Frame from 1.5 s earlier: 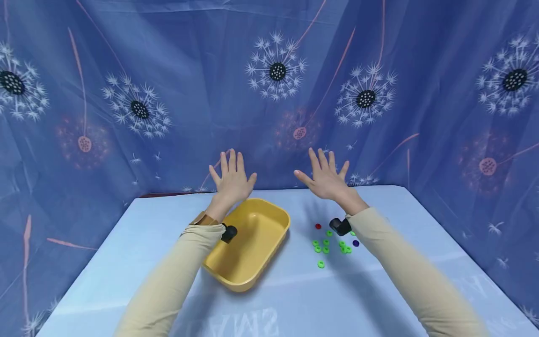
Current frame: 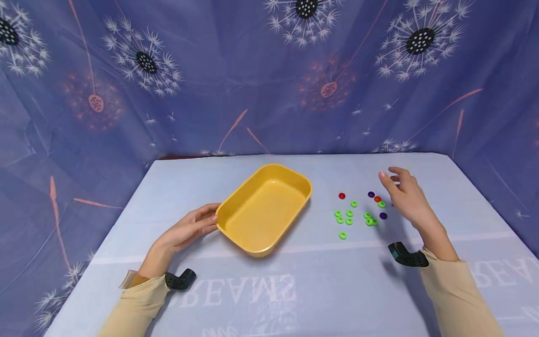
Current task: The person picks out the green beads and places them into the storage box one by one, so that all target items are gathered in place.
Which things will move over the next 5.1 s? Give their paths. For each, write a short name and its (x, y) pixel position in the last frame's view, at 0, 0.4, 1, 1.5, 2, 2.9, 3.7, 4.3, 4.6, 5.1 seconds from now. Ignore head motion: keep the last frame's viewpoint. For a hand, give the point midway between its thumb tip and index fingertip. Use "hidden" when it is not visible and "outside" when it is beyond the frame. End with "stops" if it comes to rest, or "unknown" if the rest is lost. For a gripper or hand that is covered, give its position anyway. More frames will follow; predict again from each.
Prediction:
green ring bead: (382, 204) (382, 204) (382, 204) (382, 203) (382, 203) (335, 164) hidden hidden (269, 196) (265, 193)
left hand: (219, 214) (222, 217) (223, 219) (223, 219) (222, 219) (220, 224) stops
right hand: (390, 170) (392, 177) (397, 189) (387, 201) (386, 207) (337, 168) (271, 185) (268, 196) (267, 193) (307, 175)

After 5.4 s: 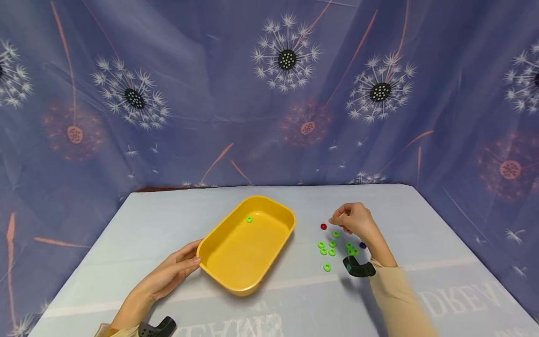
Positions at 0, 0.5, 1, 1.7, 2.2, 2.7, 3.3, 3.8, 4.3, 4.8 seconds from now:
green ring bead: (336, 234) (336, 234) (337, 235) (336, 230) (304, 200) (252, 205) (246, 219) (241, 231) stops
right hand: (332, 221) (340, 239) (339, 240) (338, 235) (305, 204) (253, 210) (242, 225) (243, 234) (242, 227) (296, 218)

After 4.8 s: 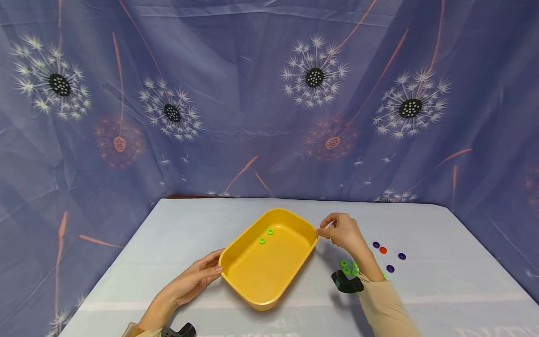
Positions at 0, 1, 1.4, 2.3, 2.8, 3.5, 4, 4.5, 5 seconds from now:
right hand: (319, 232) (355, 269) (359, 268) (353, 241) (291, 216) (257, 233) (255, 246) (254, 254) (253, 254)

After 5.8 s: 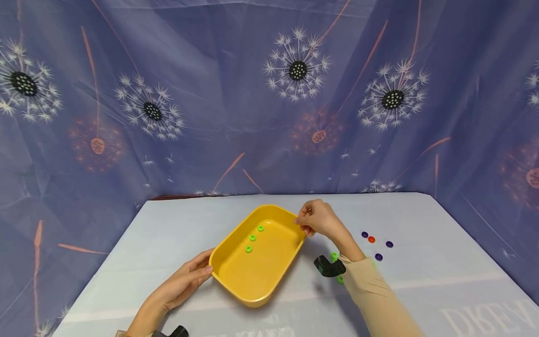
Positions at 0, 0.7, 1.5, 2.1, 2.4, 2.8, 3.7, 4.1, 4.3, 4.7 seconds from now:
green ring bead: (335, 256) (335, 256) (334, 255) (331, 251) (325, 241) (299, 220) hidden hidden hidden hidden
right hand: (298, 224) (334, 253) (339, 261) (335, 257) (328, 245) (301, 227) (255, 236) (255, 240) stops

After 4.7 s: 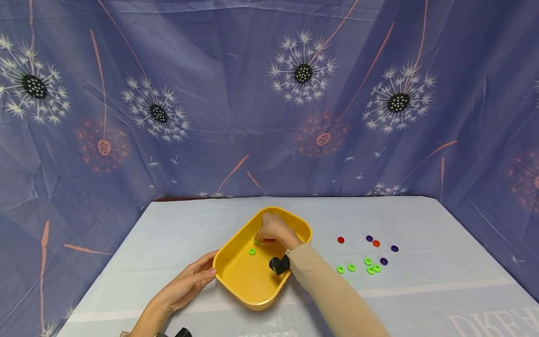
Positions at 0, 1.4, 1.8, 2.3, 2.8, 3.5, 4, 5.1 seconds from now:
green ring bead: (368, 262) (368, 262) (368, 262) (369, 262) (369, 262) (368, 259) (352, 233) hidden
right hand: (258, 244) (283, 234) (316, 239) (359, 259) (375, 267) (373, 266) (355, 239) (276, 225)

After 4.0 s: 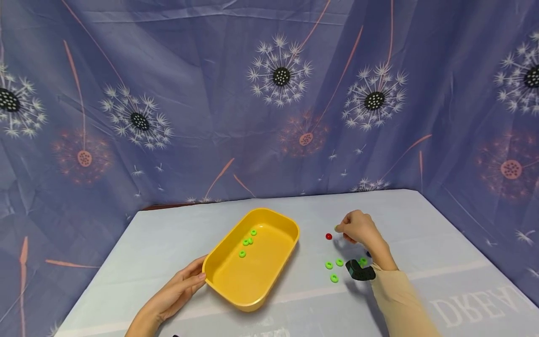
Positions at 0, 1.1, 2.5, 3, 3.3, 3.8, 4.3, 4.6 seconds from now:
green ring bead: (337, 228) hidden (260, 232) stops
right hand: (340, 235) (263, 226) (261, 223) (289, 225) (317, 237) (362, 256) (373, 263) (369, 266)

